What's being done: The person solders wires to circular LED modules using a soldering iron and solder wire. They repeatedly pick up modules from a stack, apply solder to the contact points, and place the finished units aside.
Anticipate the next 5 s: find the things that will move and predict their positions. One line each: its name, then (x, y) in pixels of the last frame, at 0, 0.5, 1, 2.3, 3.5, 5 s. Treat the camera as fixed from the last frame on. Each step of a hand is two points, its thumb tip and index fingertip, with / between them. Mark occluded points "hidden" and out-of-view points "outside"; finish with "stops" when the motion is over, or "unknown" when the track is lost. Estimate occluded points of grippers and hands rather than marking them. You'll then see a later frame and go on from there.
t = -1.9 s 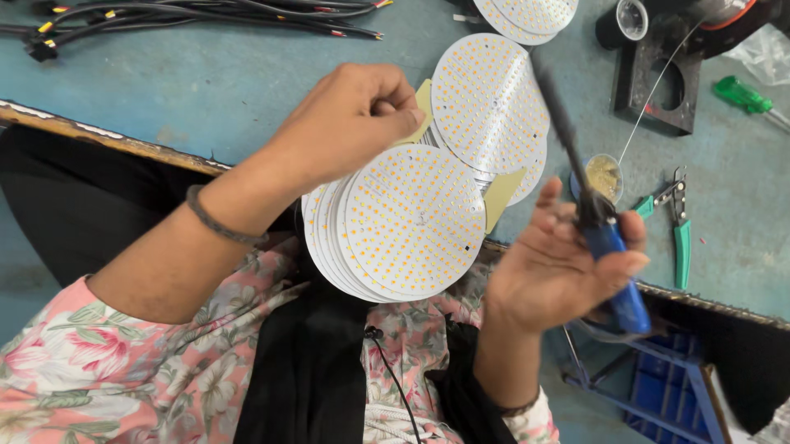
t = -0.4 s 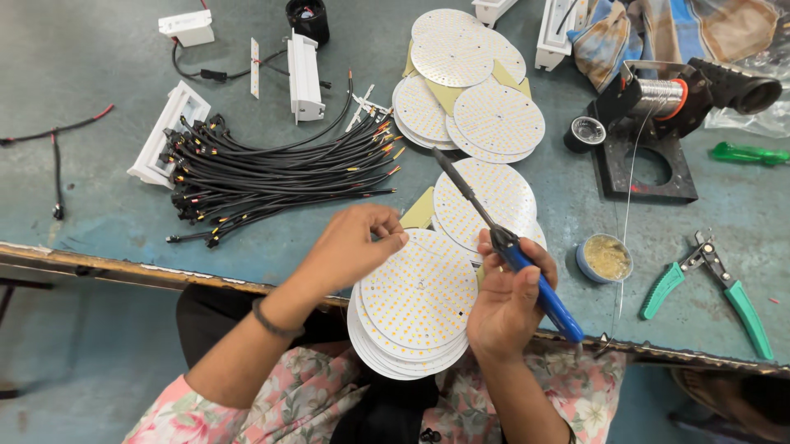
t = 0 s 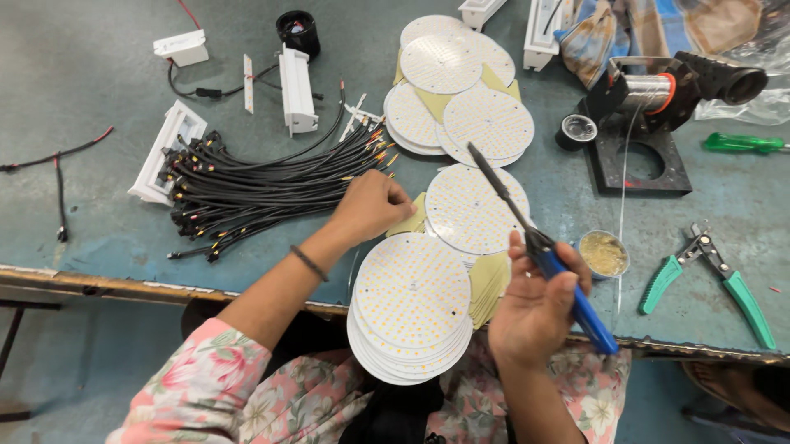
blue soldering iron: (541, 249) (675, 271) (709, 292) (676, 251) (623, 237) (652, 231)
thin piece of solder wire: (354, 259) (358, 229) (363, 194) hidden (316, 308) (327, 314)
joined pair of round white LED boards: (444, 247) (447, 256) (458, 104) (491, 97) stops
left hand: (413, 212)/(406, 212) (405, 230)/(407, 232) (433, 60)/(429, 58) (421, 156)/(412, 164) (446, 246)/(437, 236) (453, 247)/(443, 238)
right hand: (572, 285)/(565, 253) (714, 327)/(694, 286) (752, 355)/(728, 308) (728, 250)/(726, 250) (644, 206)/(651, 228) (671, 202)/(680, 224)

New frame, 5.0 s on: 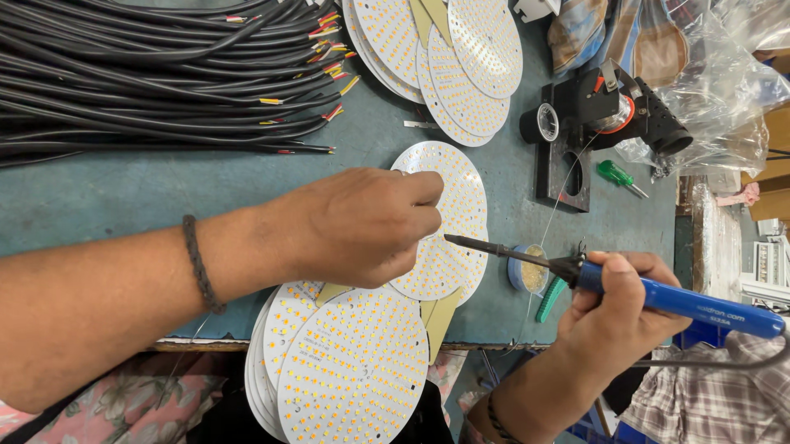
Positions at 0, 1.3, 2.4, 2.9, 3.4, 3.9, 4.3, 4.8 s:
blue soldering iron: (592, 275) (584, 263) (584, 263) (592, 263) (593, 259) (597, 259) (587, 256) (591, 250)
right hand: (624, 260)/(616, 277) (610, 239)/(611, 253) (622, 241)/(638, 251) (624, 246)/(664, 255) (628, 240)/(664, 251) (628, 238)/(678, 251) (620, 231)/(638, 242) (620, 226)/(618, 243)

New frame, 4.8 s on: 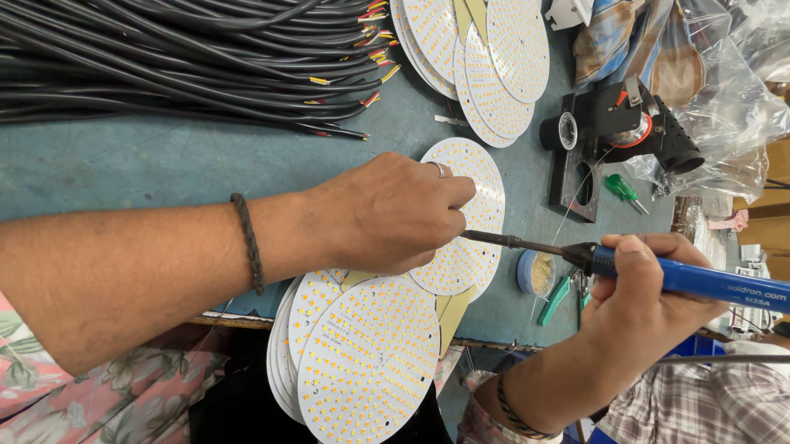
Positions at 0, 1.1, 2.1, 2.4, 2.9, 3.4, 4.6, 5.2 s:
blue soldering iron: (605, 261) (598, 261) (607, 270) (617, 286) (592, 290) (582, 265) (603, 334) (550, 364)
thin piece of solder wire: (228, 305) (229, 304) (235, 297) (268, 269) (315, 328) (298, 347) (177, 397) (207, 387)
left hand: (429, 239)/(419, 233) (433, 234)/(416, 231) (441, 215)/(430, 203) (464, 190)/(456, 180) (328, 354)/(316, 343) (301, 365)/(288, 356) (343, 382)/(330, 381) (358, 406)/(349, 391)
right hand: (636, 241)/(631, 256) (629, 243)/(658, 255) (644, 253)/(664, 266) (660, 272)/(677, 284) (623, 277)/(609, 284) (603, 246)/(590, 253) (643, 329)/(662, 333) (583, 351)/(616, 346)

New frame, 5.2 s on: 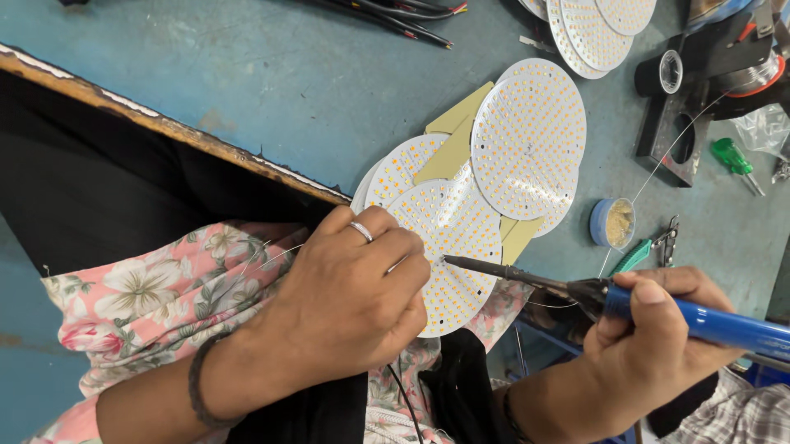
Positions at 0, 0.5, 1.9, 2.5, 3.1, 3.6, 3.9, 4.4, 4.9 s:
blue soldering iron: (617, 302) (617, 298) (651, 335) (613, 323) (613, 324) (650, 349) (607, 325) (608, 323) (600, 324)
thin piece of solder wire: (291, 249) (301, 245) (299, 245) (309, 246) (315, 243) (304, 240) (308, 237) (312, 234) (285, 265)
left hand: (415, 296)/(409, 280) (424, 297)/(416, 279) (422, 296)/(414, 279) (428, 300)/(420, 284) (430, 296)/(424, 278) (422, 294)/(415, 275) (424, 292)/(415, 277) (426, 290)/(417, 274) (419, 312)/(409, 302)
right hand: (659, 286)/(701, 290) (660, 281)/(703, 288) (701, 331)/(722, 332) (659, 314)/(709, 322) (655, 310)/(723, 324) (699, 339)/(730, 350) (657, 317)/(701, 331) (648, 311)/(711, 326) (635, 313)/(675, 320)

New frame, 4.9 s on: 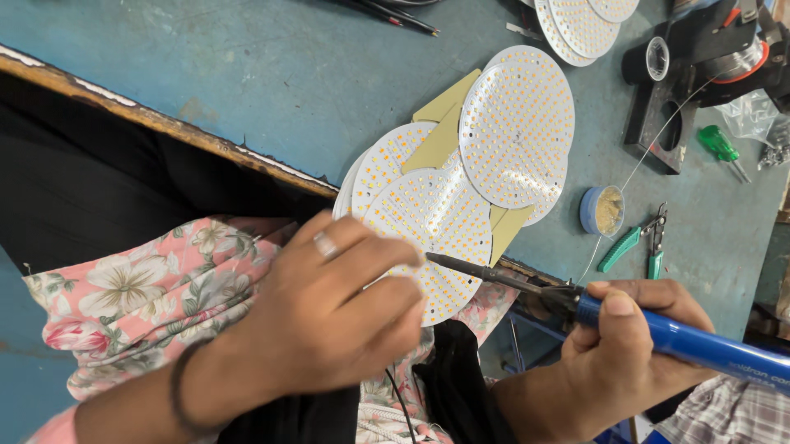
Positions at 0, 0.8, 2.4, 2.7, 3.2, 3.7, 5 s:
blue soldering iron: (590, 310) (642, 334) (596, 318) (560, 310) (502, 299) (612, 252) (658, 201)
thin piece of solder wire: (274, 257) hidden (370, 65) (406, 170) (455, 317) (443, 205) (518, 123)
joined pair of round white LED boards: (473, 184) (469, 183) outside stops
left hand: (410, 301)/(400, 291) (461, 157)/(427, 97) outside (494, 335)/(485, 324) (437, 316)/(434, 318) (440, 209)/(429, 201) (497, 142)/(481, 130)
right hand: (625, 297)/(663, 303) (717, 352)/(671, 348) (610, 342)/(622, 343) (533, 341)/(563, 334) (466, 327)/(498, 326) (563, 260)/(599, 263) (692, 186)/(667, 203)

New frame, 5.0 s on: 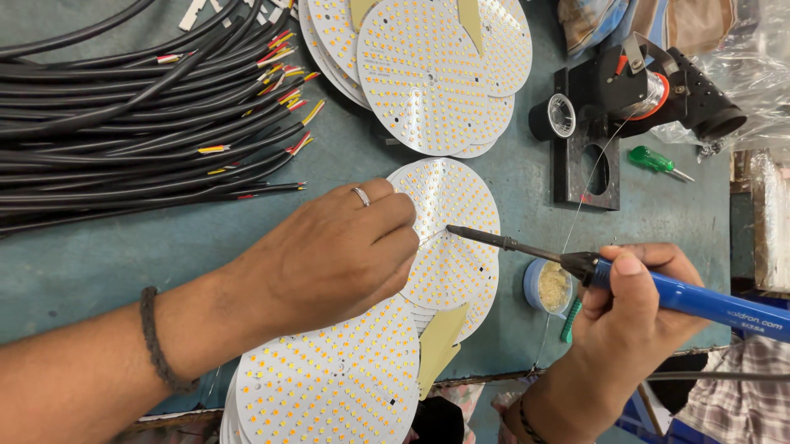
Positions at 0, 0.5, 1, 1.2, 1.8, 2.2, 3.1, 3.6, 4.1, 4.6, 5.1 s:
blue soldering iron: (602, 273) (605, 262) (603, 270) (603, 269) (627, 284) (609, 280) (616, 276) (603, 272) (605, 271) (628, 355) (542, 370)
thin piece of solder wire: (426, 241) (428, 236) (431, 236) (431, 236) (435, 248) (438, 245) (414, 234) (418, 232) (420, 230) (303, 314) (149, 425)
left hand: (409, 265)/(387, 260) (406, 263)/(386, 261) (407, 263)/(391, 260) (407, 263)/(391, 261) (415, 269)/(395, 269) (404, 266)/(397, 266) (406, 269)/(400, 265) (408, 260)/(399, 260) (410, 256)/(403, 254) (346, 330)/(325, 324) (322, 400)/(301, 398)
right hand: (631, 255)/(612, 271) (636, 243)/(626, 256) (631, 250)/(616, 265) (629, 250)/(613, 264) (660, 270)/(679, 272) (640, 263)/(665, 266) (652, 259)/(687, 262) (634, 252)/(630, 266) (638, 253)/(641, 261) (681, 349)/(684, 348) (575, 354)/(579, 354)

